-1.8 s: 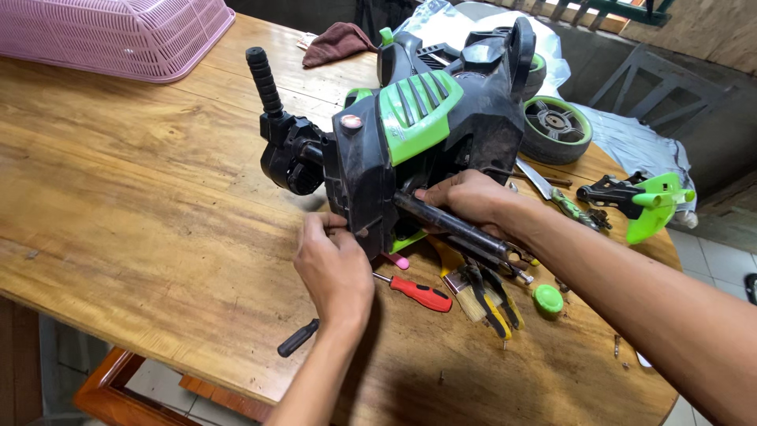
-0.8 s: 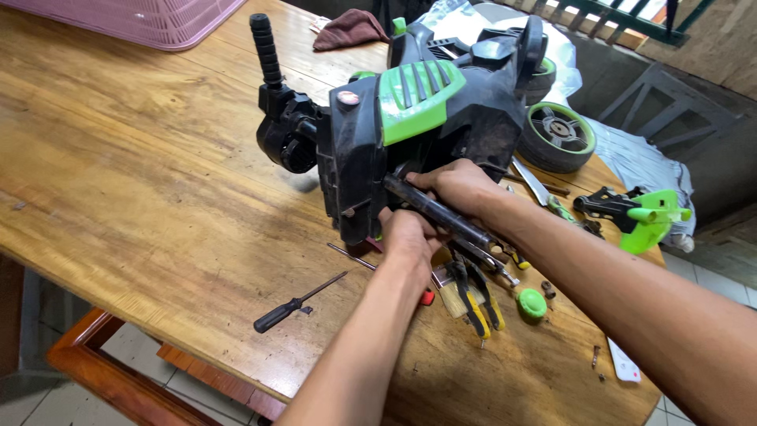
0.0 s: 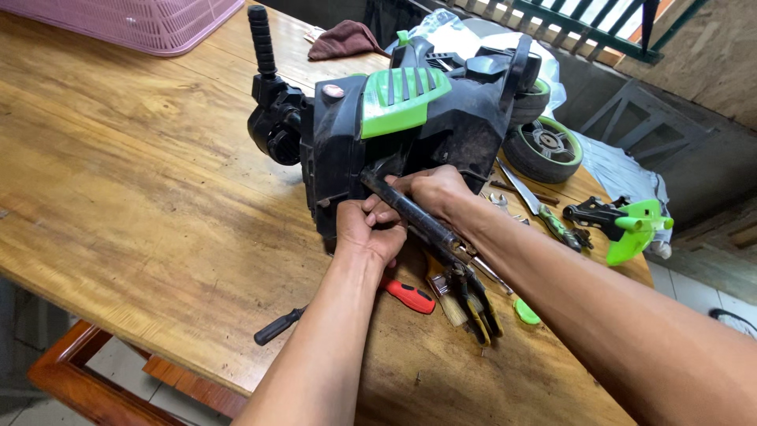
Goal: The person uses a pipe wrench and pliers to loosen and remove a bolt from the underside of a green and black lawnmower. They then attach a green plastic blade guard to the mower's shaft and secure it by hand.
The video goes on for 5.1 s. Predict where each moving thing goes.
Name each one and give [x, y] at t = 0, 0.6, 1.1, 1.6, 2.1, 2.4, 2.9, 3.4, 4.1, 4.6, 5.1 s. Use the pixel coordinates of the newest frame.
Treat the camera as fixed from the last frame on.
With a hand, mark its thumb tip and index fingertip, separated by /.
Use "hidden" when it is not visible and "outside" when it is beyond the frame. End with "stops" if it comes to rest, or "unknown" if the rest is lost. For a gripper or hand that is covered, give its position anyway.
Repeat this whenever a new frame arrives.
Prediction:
black and green plastic vehicle body with metal fork: [408, 122] [412, 122] [406, 123] [407, 119] [406, 118] [410, 118] [414, 119] [411, 115] [420, 121] [425, 126] [422, 120]
left hand: [379, 201]/[385, 182] [371, 202]/[368, 205] [382, 191]/[382, 188] [388, 183]/[382, 189] [387, 182]/[385, 189] [384, 187]/[396, 176] [375, 209]/[285, 178] [369, 180]/[301, 151] [373, 187]/[377, 203] [377, 146]/[399, 164] [362, 143]/[373, 175]
right hand: [393, 182]/[391, 187] [404, 173]/[395, 191] [390, 178]/[385, 197] [385, 172]/[389, 193] [385, 173]/[393, 195] [390, 175]/[397, 191] [400, 187]/[402, 232] [393, 203]/[418, 222] [397, 197]/[419, 232] [400, 198]/[410, 237] [403, 200]/[426, 243]

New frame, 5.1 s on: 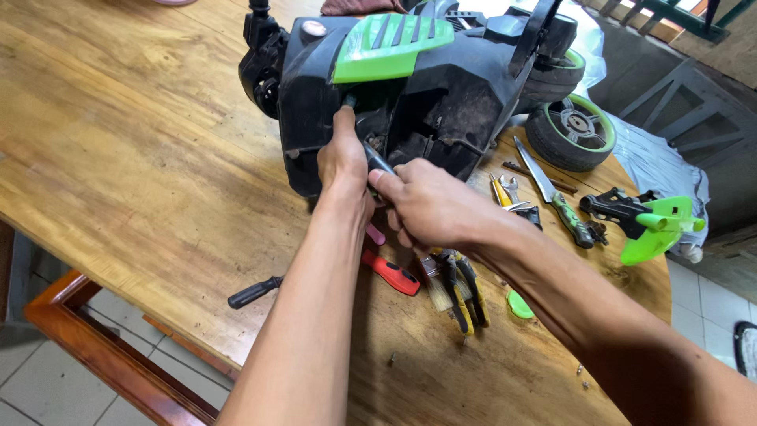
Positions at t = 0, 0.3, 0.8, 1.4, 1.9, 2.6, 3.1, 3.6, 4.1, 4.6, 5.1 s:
left hand: [344, 108]/[361, 145] [352, 110]/[369, 156] [344, 113]/[379, 159] [346, 115]/[363, 162] [345, 112]/[362, 162] [346, 113]/[365, 161] [346, 114]/[367, 161] [346, 114]/[365, 160] [347, 115]/[364, 160] [349, 114]/[368, 164] [350, 117]/[364, 166]
right hand: [373, 171]/[396, 221] [389, 169]/[391, 211] [376, 141]/[378, 162] [370, 150]/[387, 174] [365, 138]/[374, 155] [368, 145]/[388, 156] [370, 137]/[387, 166] [369, 138]/[377, 157] [372, 146]/[380, 147] [387, 137]/[386, 170] [375, 148]/[395, 175]

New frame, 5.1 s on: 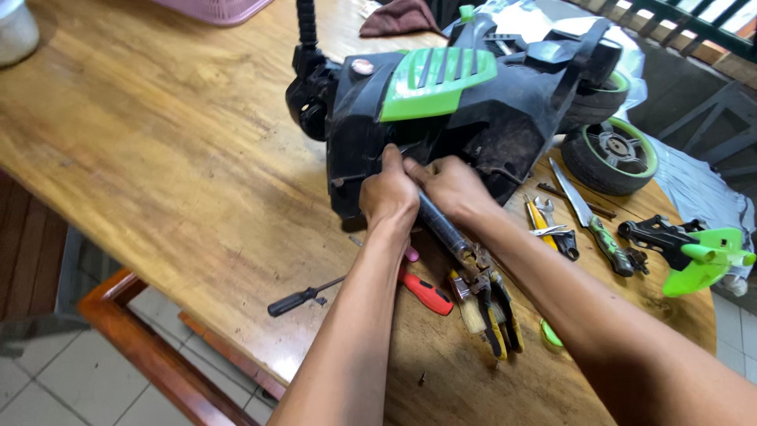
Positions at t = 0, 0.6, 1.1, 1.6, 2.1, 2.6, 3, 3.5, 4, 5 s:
right hand: [412, 169]/[430, 196] [413, 163]/[419, 186] [418, 164]/[415, 189] [415, 162]/[422, 162] [420, 162]/[414, 172] [415, 169]/[416, 192] [407, 166]/[416, 190] [414, 173]/[406, 176] [415, 159]/[408, 180] [413, 159]/[400, 163]

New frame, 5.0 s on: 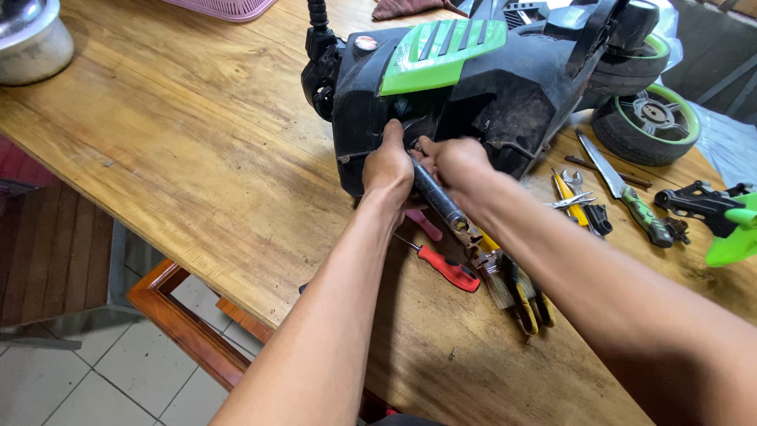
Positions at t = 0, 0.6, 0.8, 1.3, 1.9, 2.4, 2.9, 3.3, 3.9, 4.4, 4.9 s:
yellow and gray handled pliers: [523, 295] [523, 295] [523, 295] [523, 295] [523, 295] [523, 295] [524, 272] [534, 239] [481, 184] [481, 183] [468, 182]
right hand: [427, 138]/[415, 142] [422, 138]/[418, 159] [424, 128]/[422, 153] [416, 145]/[415, 162] [418, 149]/[423, 167] [477, 159]/[467, 173] [496, 279]/[557, 244] [526, 267]/[532, 238] [507, 235]/[505, 224] [497, 242]/[486, 187] [475, 218]/[484, 220]

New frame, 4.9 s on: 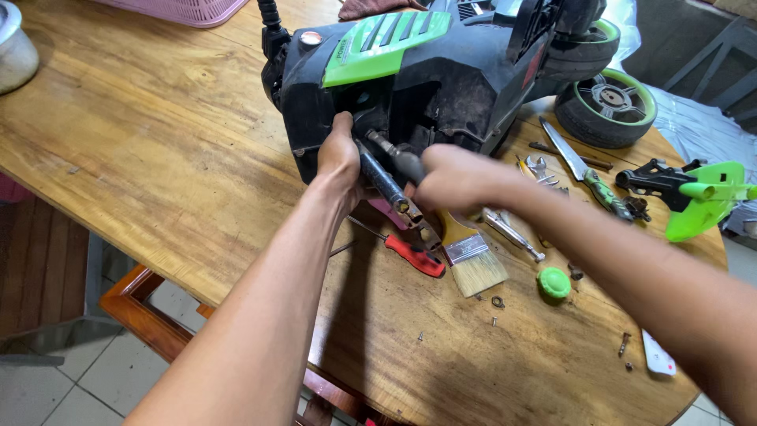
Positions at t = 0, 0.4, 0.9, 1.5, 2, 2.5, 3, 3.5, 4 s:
yellow and gray handled pliers: [414, 166] [424, 180] [450, 205] [444, 256] stops
right hand: [424, 201]/[435, 202] [427, 175]/[416, 168] [450, 232]/[459, 223] [367, 139]/[381, 146] [367, 128]/[360, 144] [371, 120]/[360, 134] [370, 122]/[363, 134] [380, 150]/[367, 138] [368, 138]/[367, 159]

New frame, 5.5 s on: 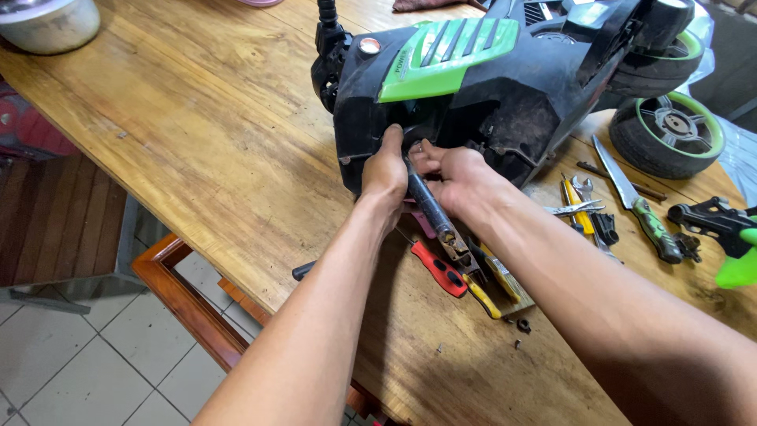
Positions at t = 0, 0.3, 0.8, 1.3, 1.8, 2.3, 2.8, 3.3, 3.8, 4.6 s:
black and green plastic vehicle body with metal fork: [464, 92] [462, 91] [463, 91] [462, 89] [460, 93] [460, 92] [459, 91] [469, 91] [478, 83] [482, 90]
small metal nut: [415, 144] [415, 145] [414, 145] [414, 145] [415, 146] [415, 146] [413, 146] [496, 162] [588, 201] [699, 247]
left hand: [395, 121]/[427, 147] [393, 125]/[422, 153] [393, 125]/[423, 152] [393, 121]/[416, 156] [394, 127]/[415, 159] [392, 132]/[412, 159] [391, 131]/[415, 155] [399, 125]/[422, 161] [396, 141]/[424, 164] [437, 227]/[460, 238]
right hand: [425, 140]/[421, 147] [417, 134]/[410, 144] [421, 138]/[417, 145] [416, 143]/[417, 163] [415, 147]/[414, 164] [421, 139]/[408, 149] [423, 141]/[414, 150] [503, 156]/[489, 172] [658, 210]/[634, 219] [711, 255]/[709, 243]

